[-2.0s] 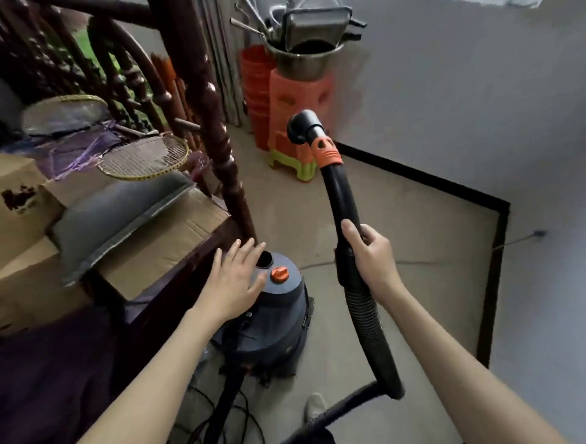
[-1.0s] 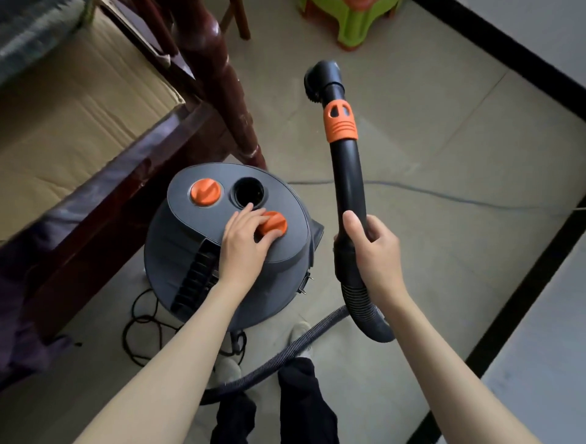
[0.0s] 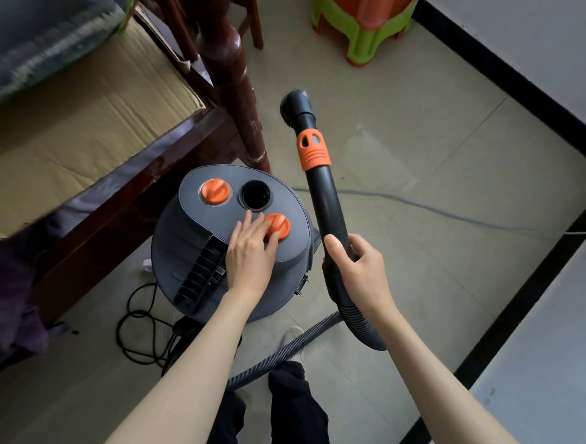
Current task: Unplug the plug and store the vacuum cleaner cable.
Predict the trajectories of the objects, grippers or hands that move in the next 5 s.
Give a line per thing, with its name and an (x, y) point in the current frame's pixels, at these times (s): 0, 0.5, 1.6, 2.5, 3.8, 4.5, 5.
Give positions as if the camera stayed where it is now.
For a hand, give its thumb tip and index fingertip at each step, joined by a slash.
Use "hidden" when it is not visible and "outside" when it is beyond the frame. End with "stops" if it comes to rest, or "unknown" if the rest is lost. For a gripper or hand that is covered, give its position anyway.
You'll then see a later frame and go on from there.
black ribbed vacuum hose with nozzle: (346, 307) (362, 384) hidden hidden (181, 376) (182, 413) (192, 396)
left hand: (276, 231)/(267, 216) (267, 284)/(290, 211) unknown
right hand: (327, 236)/(336, 260) (290, 268)/(320, 303) unknown

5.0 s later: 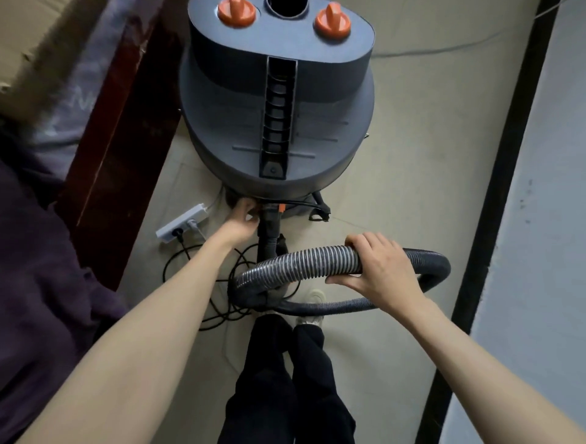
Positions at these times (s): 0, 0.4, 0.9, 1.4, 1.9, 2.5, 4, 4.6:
black ribbed vacuum hose with nozzle: (325, 261) (334, 252) (321, 229) (299, 213) (302, 204) (297, 213) (255, 265) (255, 265)
black power cord with plug: (220, 293) (216, 289) (189, 288) (200, 301) (213, 295) (213, 295) (205, 327) (180, 374)
left hand: (254, 220)/(252, 207) (243, 217)/(238, 217) (269, 258)/(265, 264) (257, 240)/(248, 229) (259, 214)/(252, 190) (256, 216)/(253, 196) (252, 314)/(251, 312) (257, 349)/(262, 338)
right hand: (324, 278)/(351, 249) (335, 266)/(363, 244) (308, 244)/(341, 231) (283, 225)/(314, 215) (296, 216)/(316, 204) (294, 214)/(315, 211) (304, 305)/(295, 289) (231, 355)/(232, 340)

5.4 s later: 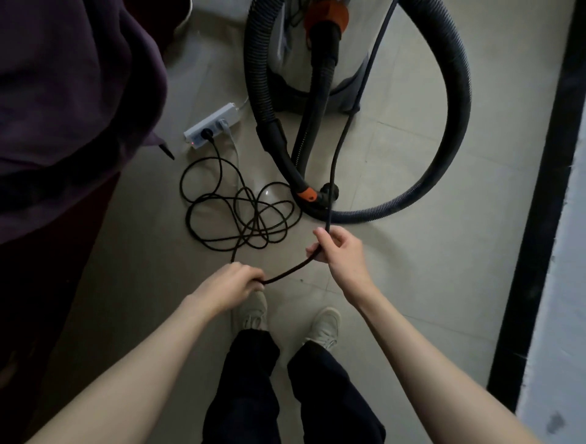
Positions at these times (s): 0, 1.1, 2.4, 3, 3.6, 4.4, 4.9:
black power cord with plug: (249, 218) (246, 217) (252, 227) (253, 225) (257, 228) (245, 222) (246, 228)
white power strip: (212, 125) (212, 125) (235, 151) (225, 148) stops
left hand: (263, 280)/(266, 278) (230, 182)/(224, 175) (224, 173)/(216, 167) (214, 170)/(207, 165) (244, 212)/(227, 199) (226, 206)/(225, 203) (231, 205)/(232, 199)
right hand: (318, 228)/(312, 234) (239, 190)/(239, 176) (236, 166)/(241, 166) (249, 170)/(253, 173) (262, 201)/(276, 192) (259, 208)/(260, 221) (276, 225)/(277, 226)

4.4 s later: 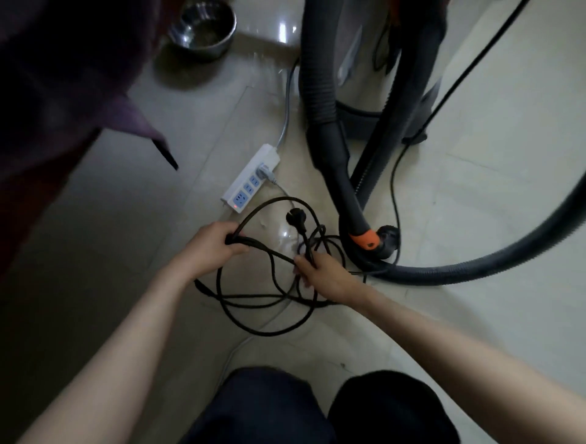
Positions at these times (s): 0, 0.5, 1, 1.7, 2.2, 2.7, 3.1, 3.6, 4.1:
black power cord with plug: (273, 273) (296, 310) hidden hidden hidden hidden hidden hidden hidden
left hand: (247, 247)/(246, 243) (264, 244)/(267, 230) unknown
right hand: (295, 253)/(295, 274) (369, 305)/(360, 302) unknown

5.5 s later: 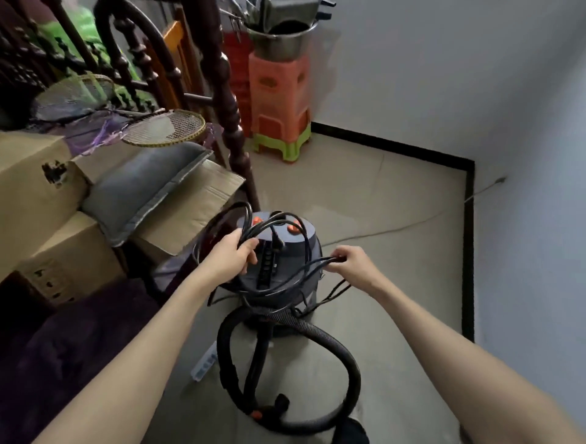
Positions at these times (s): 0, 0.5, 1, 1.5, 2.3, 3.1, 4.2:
black ribbed vacuum hose with nozzle: (311, 333) (311, 333) (311, 333) (311, 333) (311, 333) (311, 333) (373, 328)
black power cord with plug: (275, 265) (301, 258) (282, 248) (287, 235) (271, 245) (284, 255) (371, 252)
left hand: (254, 236)/(254, 248) (292, 232)/(300, 234) (289, 234)/(284, 240) (285, 221)/(285, 230) (264, 240)/(260, 242) (282, 252)/(280, 258) (372, 250)/(370, 252)
right hand: (326, 269)/(332, 269) (314, 232)/(308, 226) (285, 223)/(278, 221) (293, 212)/(292, 202) (286, 240)/(283, 235) (289, 241)/(283, 250) (376, 242)/(372, 254)

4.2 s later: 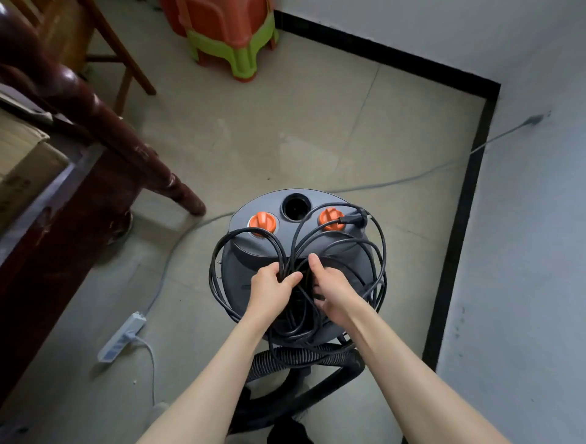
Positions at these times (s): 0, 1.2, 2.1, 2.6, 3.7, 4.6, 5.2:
black ribbed vacuum hose with nozzle: (302, 359) (317, 269) (369, 247) (349, 136) (206, 22) outside outside
black power cord with plug: (298, 270) (328, 169) (402, 119) outside outside outside outside
left hand: (297, 270)/(296, 272) (325, 167)/(330, 173) (399, 109)/(402, 119) outside outside outside outside
right hand: (309, 254)/(303, 267) (335, 156)/(321, 177) (409, 105)/(386, 129) outside/(346, 7) outside outside outside

